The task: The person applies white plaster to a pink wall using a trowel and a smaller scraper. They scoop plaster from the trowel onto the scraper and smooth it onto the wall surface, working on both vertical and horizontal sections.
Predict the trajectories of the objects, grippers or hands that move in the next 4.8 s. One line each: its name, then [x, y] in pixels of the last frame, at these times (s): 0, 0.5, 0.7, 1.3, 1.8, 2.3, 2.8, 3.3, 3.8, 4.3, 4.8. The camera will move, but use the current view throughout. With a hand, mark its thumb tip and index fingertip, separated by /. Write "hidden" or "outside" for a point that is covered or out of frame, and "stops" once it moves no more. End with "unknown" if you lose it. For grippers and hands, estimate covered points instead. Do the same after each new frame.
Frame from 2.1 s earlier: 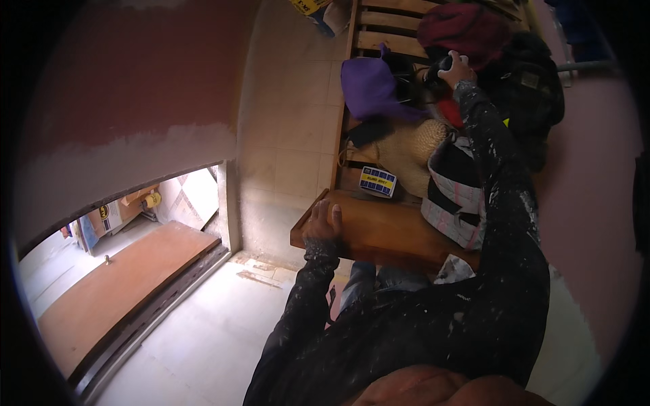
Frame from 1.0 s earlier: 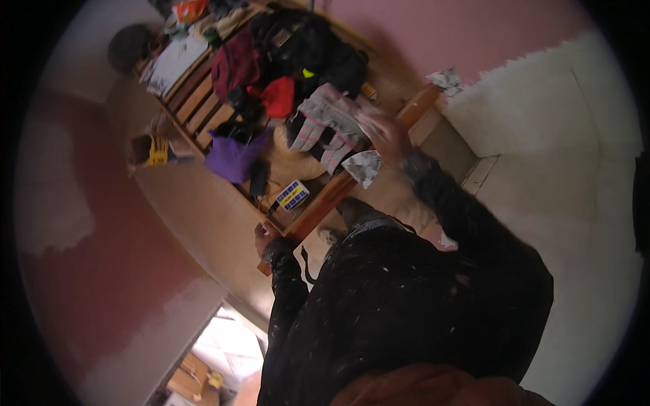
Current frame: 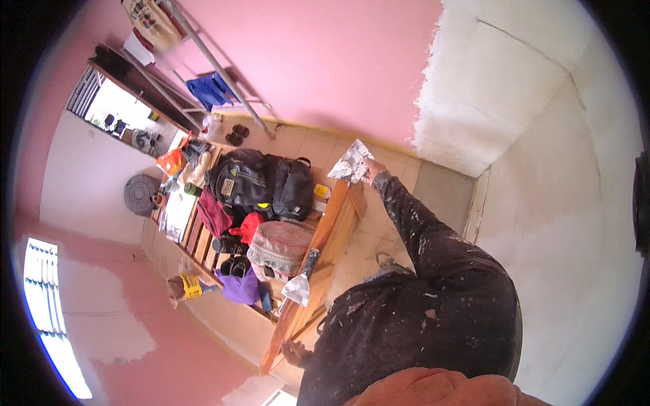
wide metal plaster scraper: [351, 162] [325, 183] [270, 272] [244, 398] [211, 384] [181, 354] [240, 334] [177, 282] [164, 287] [155, 274] [144, 247]
flat metal plastering trowel blade: hidden [320, 195] [277, 283] outside outside [183, 394] [141, 344] [126, 298] [128, 268] [123, 260] [125, 237]
left hand: [288, 342]/[283, 340] [305, 318]/[302, 313] [296, 304]/[298, 292] outside outside [182, 399]/[179, 392] [136, 345]/[137, 339] [122, 298]/[125, 294] [123, 263]/[127, 262] [119, 257]/[123, 255] [120, 233]/[125, 231]
right hand: [366, 158]/[363, 159] [345, 189]/[340, 185] [296, 265]/[287, 261] [255, 390]/[253, 388] [212, 374]/[212, 372] [187, 348]/[186, 345] [245, 329]/[251, 330] [186, 282]/[187, 279] [172, 289]/[176, 286] [162, 276]/[166, 274] [150, 249]/[154, 249]

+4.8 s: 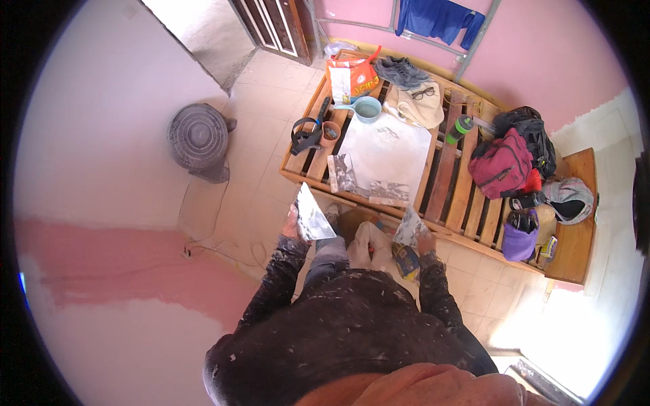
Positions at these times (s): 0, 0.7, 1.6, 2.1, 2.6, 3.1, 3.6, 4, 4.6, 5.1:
wide metal plaster scraper: [410, 228] [393, 164] [387, 147] [391, 152] [408, 151] [441, 207] [460, 286] [461, 313] [448, 376] outside
flat metal plastering trowel blade: [313, 216] [274, 194] [263, 197] [277, 185] [322, 161] [345, 207] [401, 223] [429, 230] [421, 291] [462, 319]
left hand: [290, 207]/[304, 200] [261, 177]/[270, 183] [254, 183]/[262, 191] [268, 171]/[276, 176] [309, 152]/[316, 155] [337, 192]/[350, 190] [401, 203]/[415, 212] [438, 206]/[449, 222] [434, 280]/[437, 291] [479, 305]/[479, 311]
right hand: [414, 230]/[417, 228] [396, 169]/[395, 166] [388, 155]/[385, 153] [390, 160]/[387, 160] [410, 165]/[409, 160] [441, 224]/[442, 212] [453, 303]/[462, 291] [445, 328]/[461, 320] [434, 384]/[447, 380] outside

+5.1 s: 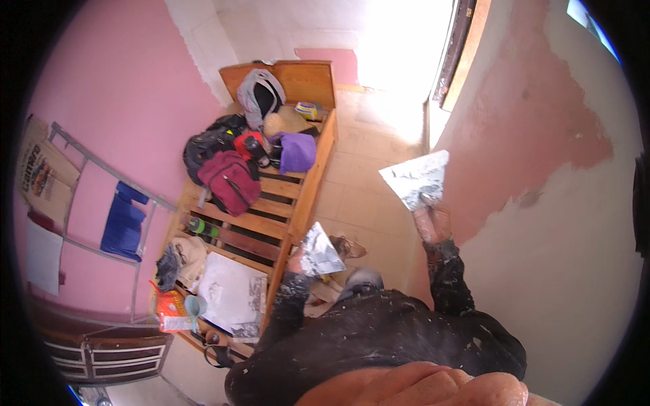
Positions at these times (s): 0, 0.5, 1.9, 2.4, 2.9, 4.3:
wide metal plaster scraper: [417, 180] [401, 118] [376, 25] [356, 7] [336, 9] [336, 12]
flat metal plastering trowel blade: [320, 253] [338, 180] [356, 40] [349, 21] [329, 12] [330, 24]
left hand: [301, 242]/[313, 234] [324, 174]/[332, 169] [347, 36]/[350, 38] [341, 18]/[345, 20] [328, 10]/[332, 10] [327, 20]/[329, 22]
right hand: [429, 197]/[422, 182] [412, 126]/[407, 117] [383, 29]/[378, 26] [363, 7]/[359, 6] [343, 12]/[338, 8] [339, 13]/[335, 13]

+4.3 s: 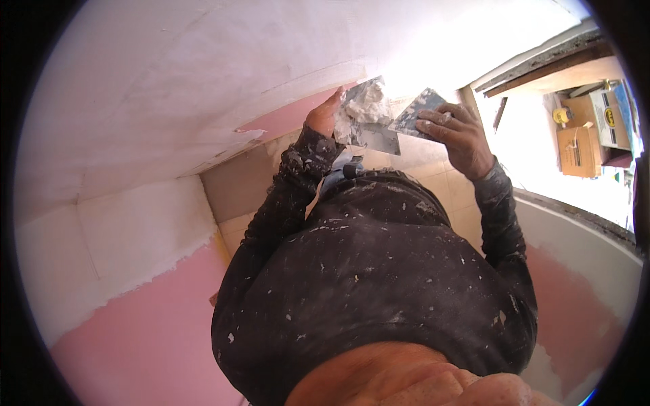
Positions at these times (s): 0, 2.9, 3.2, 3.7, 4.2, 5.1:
wide metal plaster scraper: [420, 114] [442, 99] [435, 125] [418, 109] [432, 109] [437, 119]
flat metal plastering trowel blade: [367, 116] [320, 83] [328, 89] [340, 94] stops
left hand: [338, 93]/[348, 96] [313, 58]/[329, 83] [322, 58]/[339, 82] [337, 66]/[348, 88] [337, 64]/[349, 89] [338, 57]/[358, 80]
right hand: [443, 130]/[423, 124] [433, 102]/[438, 99] [428, 120]/[425, 117] [413, 107]/[413, 106] [436, 110]/[434, 108] [438, 117]/[436, 113]

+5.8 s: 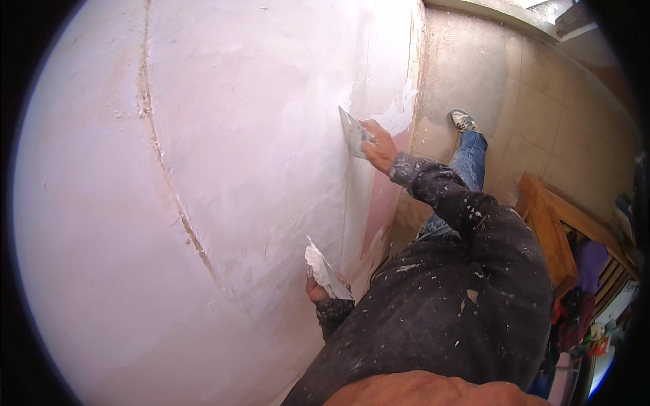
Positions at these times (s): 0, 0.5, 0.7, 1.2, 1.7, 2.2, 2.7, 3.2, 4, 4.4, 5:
wide metal plaster scraper: [354, 133] [369, 140] [382, 101] [362, 105] [357, 98] [350, 110] [362, 84] [388, 99] [383, 97] [410, 112] [424, 109]
flat metal plastering trowel blade: [326, 270] [326, 271] [324, 274] [325, 276] [325, 276] [326, 278] [324, 278] [324, 273] [323, 279] [318, 282] [317, 280]
left hand: [303, 272]/[320, 260] [300, 271]/[320, 266] [300, 274]/[318, 268] [305, 275]/[317, 261] [302, 274]/[318, 269] [302, 275]/[320, 272] [301, 275]/[316, 266] [301, 271]/[317, 266] [301, 279]/[312, 270] [299, 282]/[305, 267] [304, 283]/[305, 264]
right hand: [366, 135]/[363, 116] [376, 142]/[375, 126] [381, 104]/[380, 106] [365, 106]/[364, 102] [359, 113]/[357, 102] [355, 131]/[351, 117] [368, 100]/[369, 85] [390, 100]/[388, 100] [384, 108]/[384, 101] [409, 116]/[408, 113] [416, 113]/[416, 114]

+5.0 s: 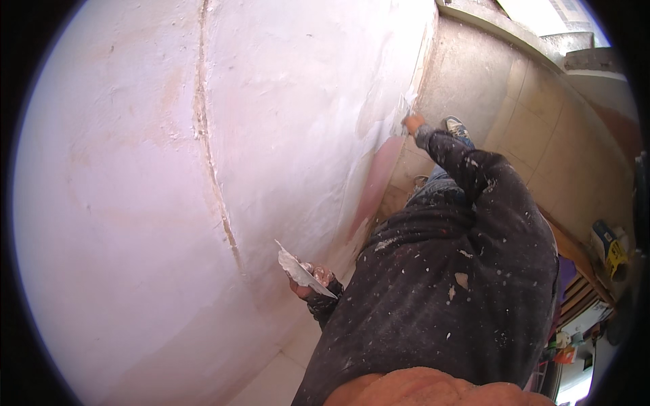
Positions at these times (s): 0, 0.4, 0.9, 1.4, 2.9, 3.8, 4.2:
wide metal plaster scraper: [405, 117] [380, 154] [371, 135] [361, 148] [355, 144] [364, 190] [391, 126]
flat metal plastering trowel blade: [304, 271] [304, 270] [305, 271] [303, 272] [343, 196] [328, 196] [343, 207]
left hand: [290, 275]/[292, 255] [287, 273]/[292, 255] [286, 273]/[293, 254] [283, 277]/[303, 269] [313, 201]/[325, 185] [302, 202]/[310, 187] [319, 216]/[325, 200]
right hand: [398, 120]/[398, 121] [381, 153]/[377, 137] [380, 141]/[377, 125] [370, 151]/[369, 134] [375, 146]/[353, 154] [384, 185]/[374, 199] [408, 127]/[389, 117]

